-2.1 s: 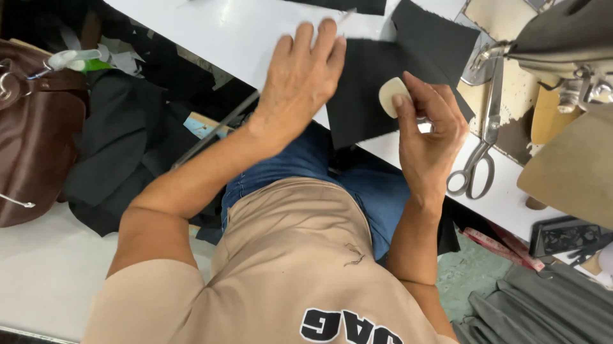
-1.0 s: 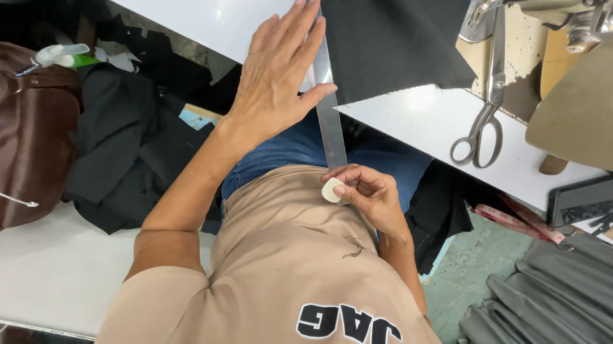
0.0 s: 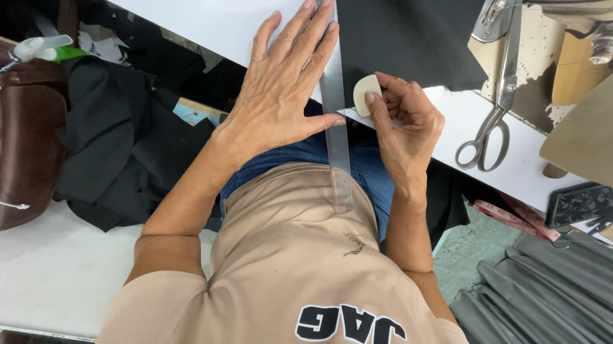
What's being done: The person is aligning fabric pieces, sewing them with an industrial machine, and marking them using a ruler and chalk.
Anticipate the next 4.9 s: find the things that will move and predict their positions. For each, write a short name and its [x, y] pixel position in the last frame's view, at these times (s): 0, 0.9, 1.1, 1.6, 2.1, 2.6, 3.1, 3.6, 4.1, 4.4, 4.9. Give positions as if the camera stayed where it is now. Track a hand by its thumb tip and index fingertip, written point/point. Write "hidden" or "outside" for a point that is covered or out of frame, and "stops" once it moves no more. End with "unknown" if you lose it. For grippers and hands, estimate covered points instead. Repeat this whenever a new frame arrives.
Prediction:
clear plastic ruler: [333, 103] [340, 83] [342, 81] [343, 75] [344, 71] [342, 73] [341, 73] [344, 78] [496, 172] [504, 193] hidden
white tailor's chalk: [366, 95] [359, 88] [359, 87] [361, 86] [363, 87] outside [364, 125] [346, 159] [484, 244] [524, 170] [549, 108]
left hand: [344, 120]/[339, 24] [351, 96]/outside [353, 98]/outside [355, 95]/outside [352, 92]/outside [352, 95]/outside [352, 95]/outside [354, 94]/outside [320, 27]/outside [317, 39]/[327, 19] [313, 37]/[322, 19]
right hand: [370, 93]/[377, 75] [361, 98]/[367, 85] [362, 99]/[367, 83] [361, 97]/[366, 82] [362, 96]/[368, 81] outside [372, 126]/[369, 114] [352, 161]/[355, 147] [486, 244]/[500, 236] [532, 174]/[544, 170] [544, 113]/[536, 112]

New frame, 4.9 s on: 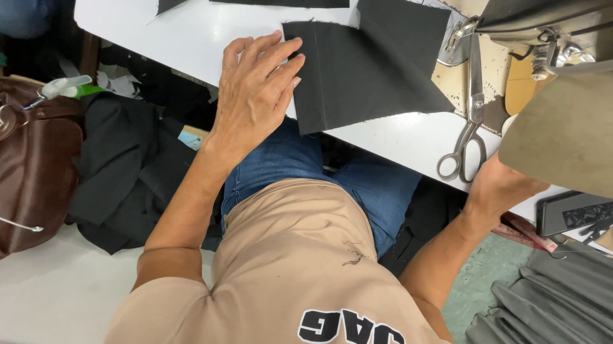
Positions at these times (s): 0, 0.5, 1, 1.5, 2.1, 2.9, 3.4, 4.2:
clear plastic ruler: hidden hidden hidden hidden hidden [400, 221] [298, 119] [332, 117]
white tailor's chalk: [510, 125] [496, 128] stops
left hand: [294, 73]/[299, 58] [318, 78]/[330, 62] [381, 135]/[407, 76] [385, 125]/[403, 77] [225, 76]/[251, 69] [425, 236]/[435, 238] [316, 154]/[307, 147] [342, 123]/[324, 65]
right hand: [507, 130]/[500, 129] [475, 153]/[475, 140] [516, 159]/[528, 139] [548, 157]/[562, 141] [526, 135]/[526, 122] [449, 277]/[449, 265] [354, 223]/[356, 177] [360, 191]/[353, 184]

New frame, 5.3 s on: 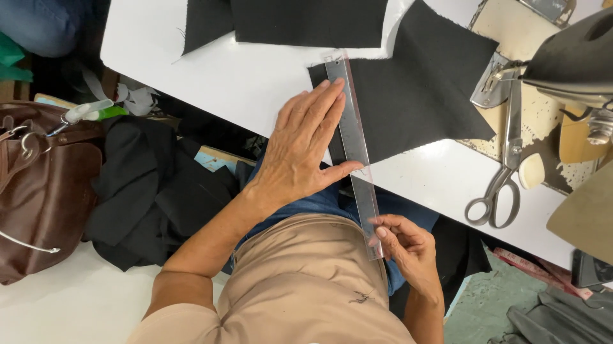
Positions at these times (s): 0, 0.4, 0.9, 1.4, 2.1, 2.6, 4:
white tailor's chalk: [532, 171] [532, 171] [532, 171] [532, 171] [528, 180] [525, 186] [362, 79]
left hand: [366, 164]/[344, 96] [366, 162]/[343, 95] [369, 162]/[345, 99] [369, 163]/[347, 99] [371, 163]/[353, 106] [365, 166]/[345, 101] [368, 166]/[345, 95]
right hand: [380, 231]/[372, 222] [381, 230]/[373, 221] [381, 231]/[374, 223] [383, 232]/[375, 223] [563, 212]/[590, 207] [527, 183]/[582, 196] [360, 71]/[359, 66]

